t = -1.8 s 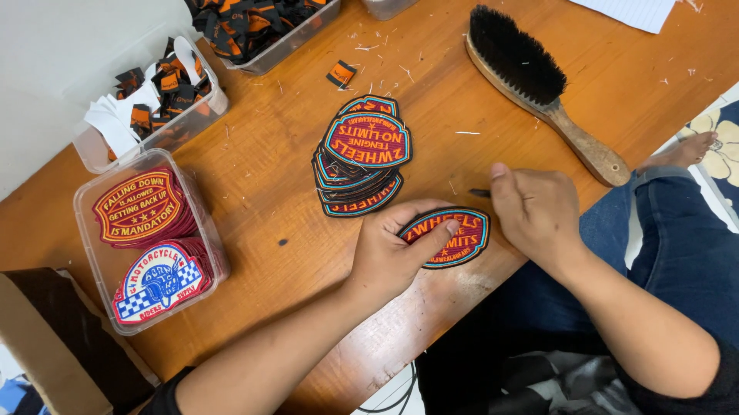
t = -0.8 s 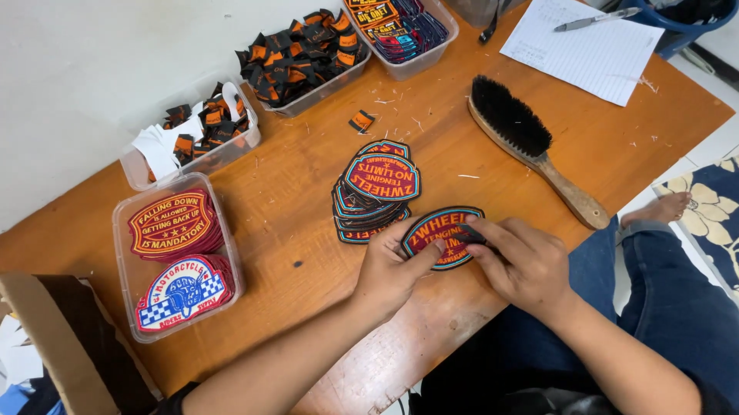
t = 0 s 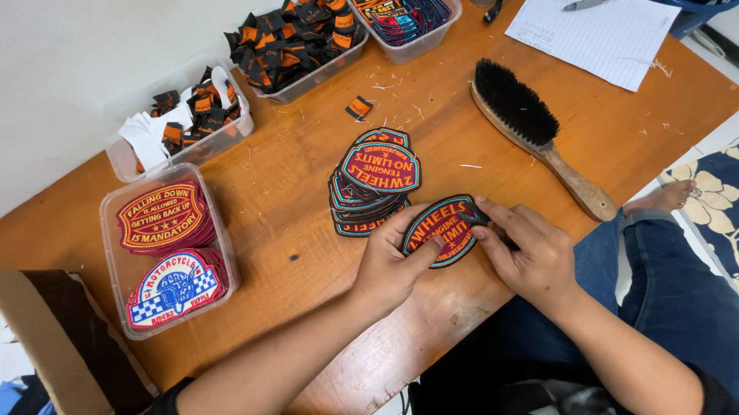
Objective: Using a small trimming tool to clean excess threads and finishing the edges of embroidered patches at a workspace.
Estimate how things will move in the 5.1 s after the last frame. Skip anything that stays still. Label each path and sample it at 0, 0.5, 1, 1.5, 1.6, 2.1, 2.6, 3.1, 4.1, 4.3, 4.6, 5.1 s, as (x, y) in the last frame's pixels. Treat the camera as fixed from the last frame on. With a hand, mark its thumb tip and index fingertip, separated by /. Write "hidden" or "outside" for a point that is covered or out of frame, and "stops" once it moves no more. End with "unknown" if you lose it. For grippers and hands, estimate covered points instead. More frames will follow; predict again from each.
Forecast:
small black thread snips: (490, 227) (483, 229) (485, 230) (484, 236) (484, 236) (481, 234) (481, 233) (513, 224) (477, 234) (475, 234) (475, 237) (480, 236)
left hand: (444, 239)/(443, 205) (446, 236)/(446, 206) (446, 226)/(456, 209) (446, 229)/(458, 218) (445, 230)/(457, 219) (443, 227)/(455, 225) (446, 229)/(457, 219) (445, 227)/(456, 216) (444, 229)/(455, 215) (446, 227)/(457, 215) (449, 231)/(461, 223) (445, 231)/(456, 226)
right hand: (479, 223)/(478, 204) (474, 224)/(471, 206) (475, 224)/(473, 207) (476, 233)/(470, 221) (478, 235)/(470, 222) (475, 231)/(469, 216) (476, 231)/(466, 223) (500, 215)/(492, 206) (469, 233)/(466, 223) (466, 232)/(462, 222) (472, 236)/(467, 228) (471, 235)/(466, 224)

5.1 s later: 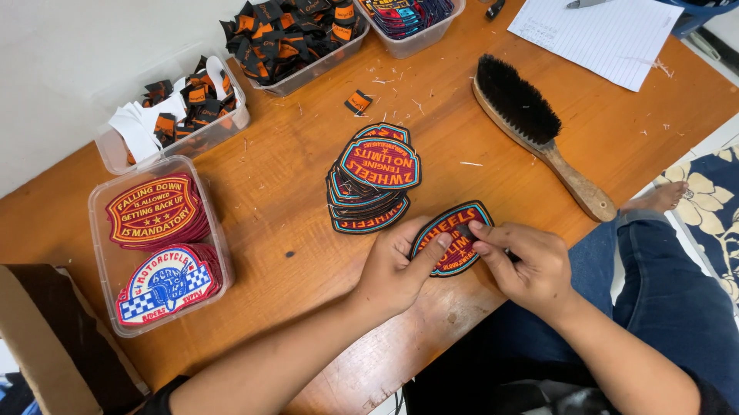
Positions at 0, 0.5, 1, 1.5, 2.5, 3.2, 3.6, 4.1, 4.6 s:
small black thread snips: (484, 241) (475, 240) (475, 239) (519, 214) (496, 237) (483, 240) stops
right hand: (475, 239)/(469, 228) (473, 243)/(464, 235) (469, 240)/(460, 234) (521, 211)/(514, 191) (480, 237)/(479, 212) (470, 239)/(470, 223) (475, 240)/(473, 223) (471, 240)/(468, 226) (469, 242)/(468, 227)

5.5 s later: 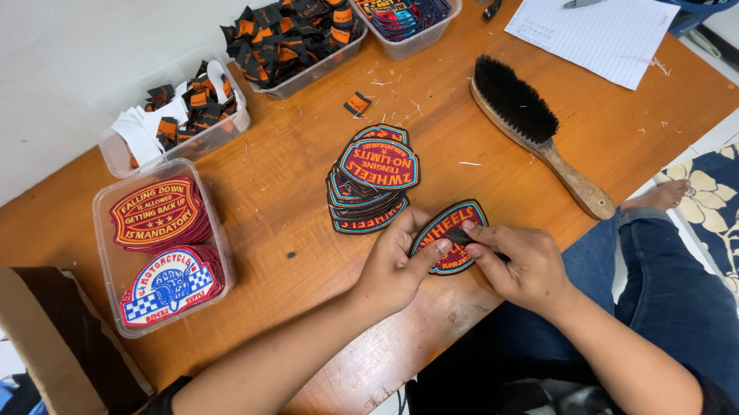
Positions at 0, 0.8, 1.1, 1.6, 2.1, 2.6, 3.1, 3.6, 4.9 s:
red embroidered "2 Wheels" patch: (449, 237) (447, 241) (448, 239) (453, 229) (461, 237) (462, 236) (467, 243) (461, 239) (456, 238)
small black thread snips: (473, 241) (471, 245) (490, 234) (487, 228) (477, 238) (477, 238) (477, 240) (474, 240) (505, 225)
left hand: (443, 239)/(441, 229) (449, 244)/(433, 244) (452, 240)/(440, 239) (448, 234)/(463, 230) (450, 242)/(466, 248) (450, 244)/(467, 247) (464, 252)/(475, 264) (459, 244)/(473, 238) (458, 246)/(462, 227)
right hand: (471, 244)/(464, 230) (469, 242)/(463, 236) (491, 228)/(479, 219) (481, 229)/(479, 211) (468, 242)/(465, 222) (470, 242)/(467, 222) (474, 247)/(471, 230) (472, 246)/(467, 226) (483, 221)/(485, 220)

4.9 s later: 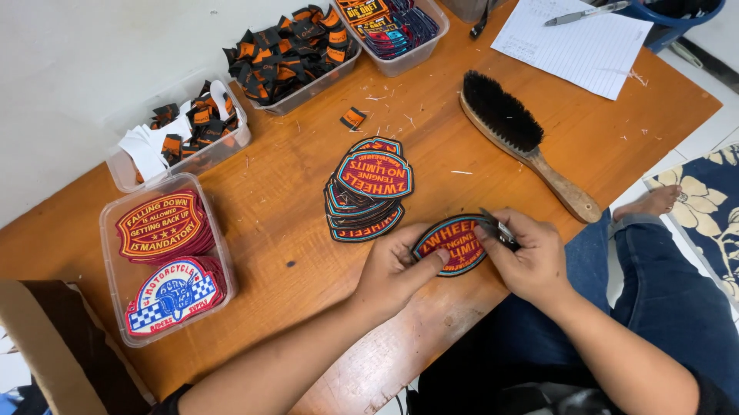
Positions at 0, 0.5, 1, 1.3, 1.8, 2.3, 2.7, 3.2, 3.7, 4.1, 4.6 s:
red embroidered "2 Wheels" patch: (451, 244) (462, 241) (463, 241) (463, 241) (468, 240) (462, 237) (463, 236) (461, 236) (463, 235) (465, 237) (450, 255)
small black thread snips: (499, 231) (468, 249) (469, 250) (470, 249) (470, 252) (472, 249) (469, 251) (466, 249) (492, 246) (515, 223) (490, 234)
left hand: (454, 252)/(456, 234) (451, 257)/(466, 249) (445, 253)/(468, 238) (445, 252)/(469, 239) (452, 254)/(475, 244) (446, 246)/(462, 239) (447, 250)/(463, 243) (447, 248)/(463, 239) (446, 250)/(464, 242) (440, 244)/(457, 237) (453, 251)/(451, 215)
right hand: (477, 228)/(480, 227) (462, 254)/(456, 234) (464, 253)/(457, 232) (465, 250)/(457, 232) (469, 255)/(460, 240) (465, 250)/(461, 233) (462, 252)/(456, 238) (464, 249)/(456, 241) (470, 244)/(467, 233) (481, 229)/(493, 211) (466, 237)/(473, 238)

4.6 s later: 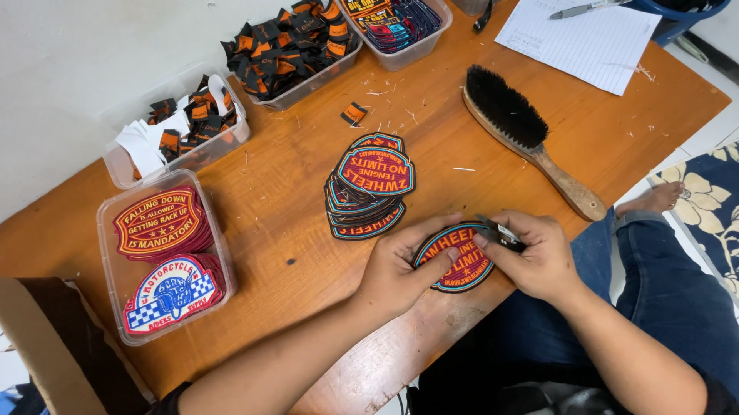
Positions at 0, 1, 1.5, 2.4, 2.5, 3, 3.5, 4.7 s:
red embroidered "2 Wheels" patch: (455, 256) (454, 270) (458, 275) (459, 274) (459, 274) (460, 272) (461, 272) (459, 257)
small black thread snips: (497, 234) (505, 257) (491, 259) (486, 257) (486, 256) (491, 254) (485, 252) (533, 219)
left hand: (458, 252)/(457, 214) (460, 265)/(471, 249) (466, 274)/(477, 258) (465, 273)/(477, 254) (464, 273)/(475, 255) (467, 271)/(477, 254) (466, 270)/(477, 249) (459, 247)/(465, 231)
right hand: (471, 237)/(479, 238) (488, 259)/(496, 237) (484, 265)/(489, 244) (485, 259)/(487, 245) (485, 259)/(487, 245) (490, 259)/(491, 241) (486, 254)/(486, 240) (507, 206)/(502, 219)

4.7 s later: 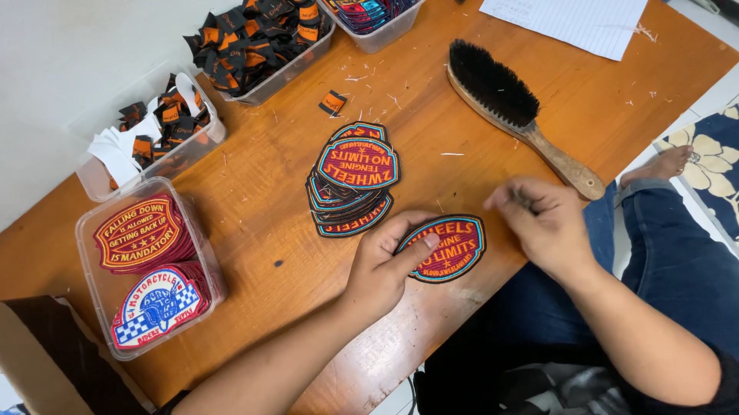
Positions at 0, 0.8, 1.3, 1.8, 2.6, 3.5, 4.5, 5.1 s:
red embroidered "2 Wheels" patch: (441, 248) (441, 245) (439, 245) (442, 239) (425, 216) (424, 209) (438, 205) (440, 206)
small black thread snips: (520, 202) (503, 215) (503, 217) (510, 211) (471, 237) (457, 232) (453, 230) (460, 233)
left hand: (440, 238)/(446, 220) (427, 227)/(445, 216) (421, 223)/(447, 210) (446, 249)/(445, 216) (388, 211)/(420, 193) (417, 220)/(423, 214) (424, 223)/(426, 218) (426, 224)/(429, 220)
right hand: (492, 190)/(487, 203) (477, 216)/(474, 216) (478, 218)/(478, 218) (484, 209)/(482, 205) (456, 246)/(459, 214) (439, 226)/(442, 208) (439, 228)/(439, 226) (445, 230)/(445, 221)

